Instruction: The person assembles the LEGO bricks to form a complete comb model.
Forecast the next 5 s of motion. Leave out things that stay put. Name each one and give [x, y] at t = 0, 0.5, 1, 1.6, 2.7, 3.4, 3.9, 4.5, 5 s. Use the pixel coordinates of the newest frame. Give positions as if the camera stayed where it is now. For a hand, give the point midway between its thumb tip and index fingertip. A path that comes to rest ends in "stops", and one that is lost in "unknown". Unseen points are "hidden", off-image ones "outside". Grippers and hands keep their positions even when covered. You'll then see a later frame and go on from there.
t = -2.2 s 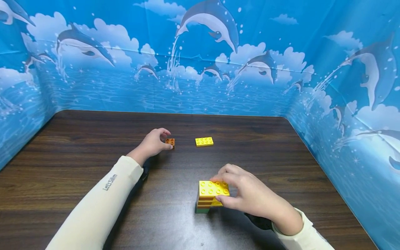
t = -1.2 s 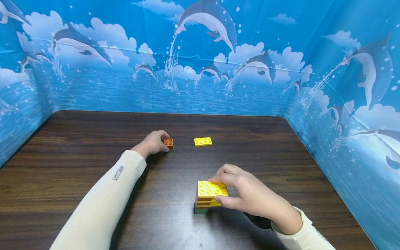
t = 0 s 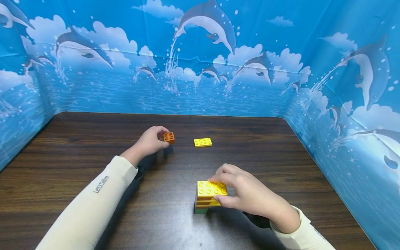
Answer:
orange 2x2 brick: [169, 138] [175, 142] [181, 151] [190, 163] [202, 182] [205, 185] stops
left hand: [164, 139] [170, 143] [177, 153] [185, 166] [197, 184] [200, 188] stops

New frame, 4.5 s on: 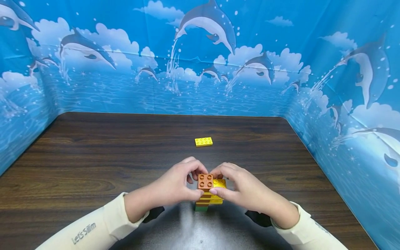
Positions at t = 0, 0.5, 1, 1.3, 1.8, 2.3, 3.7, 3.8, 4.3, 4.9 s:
flat yellow 2x4 plate: [204, 142] [204, 142] [204, 142] [204, 142] [204, 142] [204, 142] [203, 140] [203, 140] [211, 137] [208, 146]
right hand: [205, 186] [205, 186] [205, 186] [210, 170] [208, 144] [204, 137] [201, 142] [202, 142] [209, 140] [207, 148]

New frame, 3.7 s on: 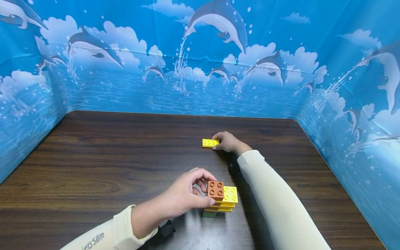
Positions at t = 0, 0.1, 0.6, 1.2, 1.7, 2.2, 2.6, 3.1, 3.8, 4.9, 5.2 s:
flat yellow 2x4 plate: [211, 143] [211, 142] [220, 141] [217, 150] [223, 156] [229, 169] [231, 177] [228, 188] [227, 192] stops
right hand: [209, 144] [209, 144] [217, 142] [215, 151] [220, 157] [226, 170] [226, 177] [225, 187] [223, 191] stops

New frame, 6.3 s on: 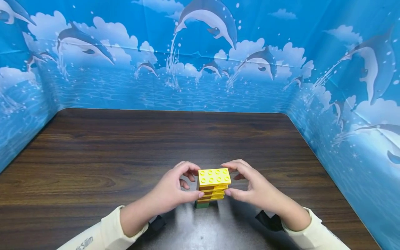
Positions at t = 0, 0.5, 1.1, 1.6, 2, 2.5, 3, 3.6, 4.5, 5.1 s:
orange 2x2 brick: [207, 187] [206, 188] [206, 188] [205, 185] [203, 169] [196, 152] [192, 143] stops
flat yellow 2x4 plate: [214, 176] [215, 177] [214, 177] [213, 174] [212, 158] [203, 143] [198, 136] [195, 135] [193, 137] [194, 139]
green, orange and yellow brick comb assembly: [208, 197] [208, 196] [208, 196] [207, 194] [204, 184] [198, 173] [195, 167] [193, 164] stops
left hand: [198, 183] [197, 189] [196, 191] [197, 189] [194, 177] [187, 166] [183, 158] stops
right hand: [218, 180] [214, 187] [213, 190] [212, 187] [210, 177] [204, 166] [201, 159] [198, 156] stops

